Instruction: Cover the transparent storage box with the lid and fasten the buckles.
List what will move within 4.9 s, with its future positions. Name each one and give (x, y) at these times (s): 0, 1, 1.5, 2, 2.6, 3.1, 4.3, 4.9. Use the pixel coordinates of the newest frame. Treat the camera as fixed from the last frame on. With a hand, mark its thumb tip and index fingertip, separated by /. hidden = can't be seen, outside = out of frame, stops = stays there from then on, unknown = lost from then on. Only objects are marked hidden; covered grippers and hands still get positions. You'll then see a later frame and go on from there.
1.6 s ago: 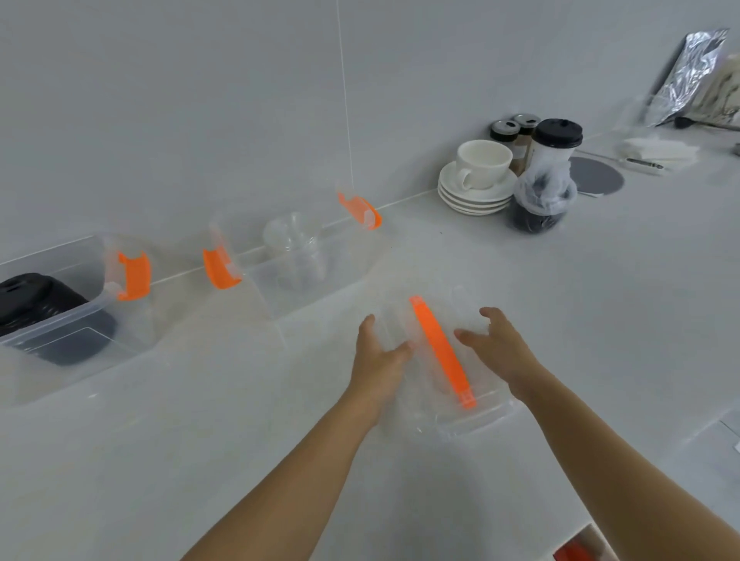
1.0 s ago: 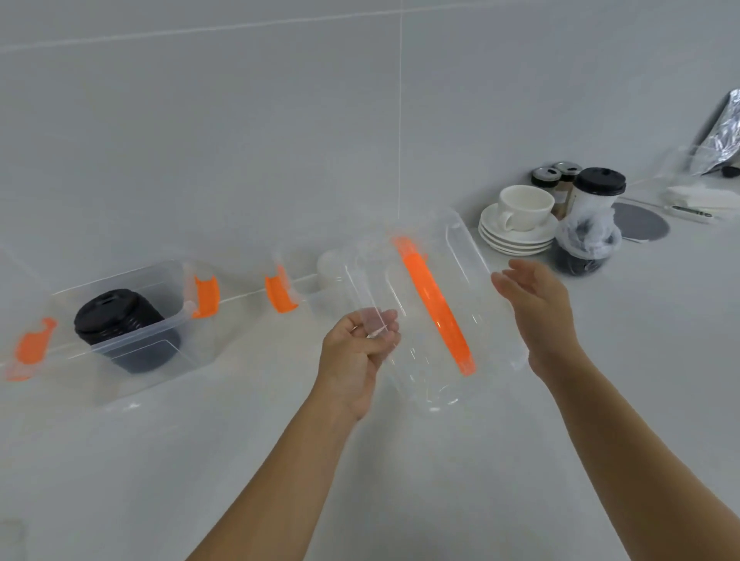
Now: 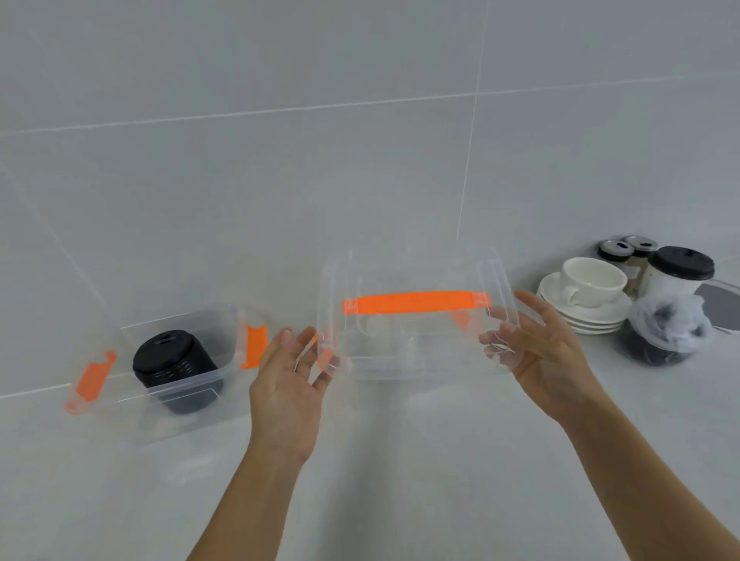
clear lid with orange handle: (416, 310) (396, 314) stops
left hand: (298, 334)/(299, 327) (364, 352)/(343, 317) (363, 367)/(334, 331) (347, 341)/(301, 335) (348, 339)/(337, 332) (343, 342)/(345, 350) (329, 326)/(308, 321) (58, 386)/outside
right hand: (501, 329)/(510, 291) (451, 301)/(448, 289) (456, 309)/(445, 297) (455, 309)/(475, 309) (464, 310)/(463, 314) (465, 308)/(464, 315) (448, 302)/(465, 290) (196, 358)/(231, 269)

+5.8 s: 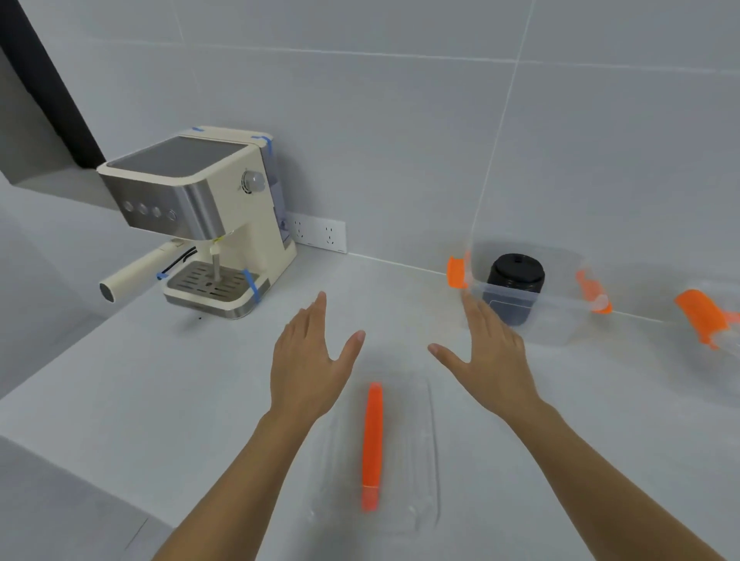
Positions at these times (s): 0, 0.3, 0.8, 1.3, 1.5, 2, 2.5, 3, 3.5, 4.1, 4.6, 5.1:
clear lid with orange handle: (373, 449) (373, 449) (373, 449) (403, 392) (433, 363) (488, 283) (543, 268) (559, 243) (538, 258) (526, 272) stops
left hand: (358, 329)/(320, 288) (339, 371)/(298, 346) (342, 430)/(314, 415) (358, 381)/(340, 362) (387, 357)/(374, 338) (448, 296)/(427, 290) (478, 264)/(469, 261) (478, 229)/(477, 222) (491, 256)/(468, 230) (479, 268)/(469, 244) (479, 254)/(438, 245) (477, 261)/(462, 256)
right hand: (431, 341)/(466, 285) (417, 394)/(450, 360) (398, 446)/(432, 401) (426, 389)/(461, 342) (469, 342)/(487, 302) (566, 346)/(564, 330) (590, 320)/(610, 274) (625, 256)/(636, 231) (595, 258)/(613, 249) (585, 268)/(576, 265) (585, 273)/(609, 285) (587, 272)/(596, 277)

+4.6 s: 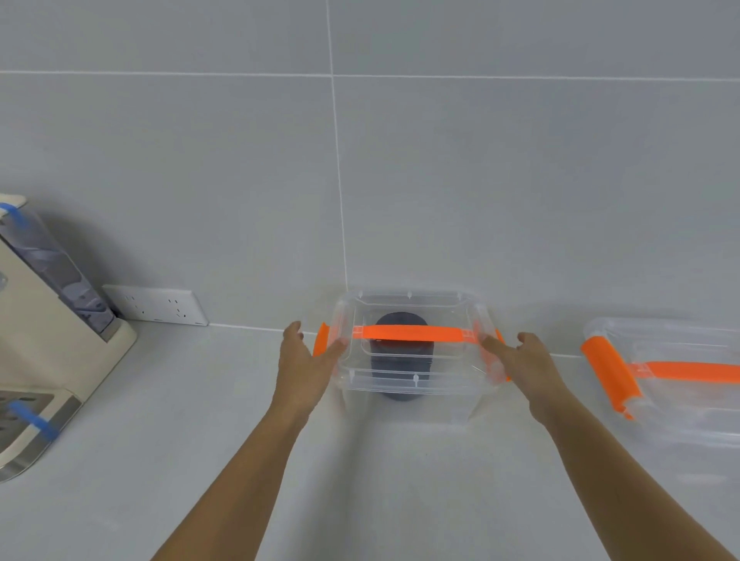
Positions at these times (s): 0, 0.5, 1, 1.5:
left hand: (346, 331)/(299, 317) (346, 337)/(329, 330) stops
right hand: (478, 331)/(512, 333) (480, 331)/(492, 333) (481, 326)/(489, 345) (481, 327)/(490, 344)

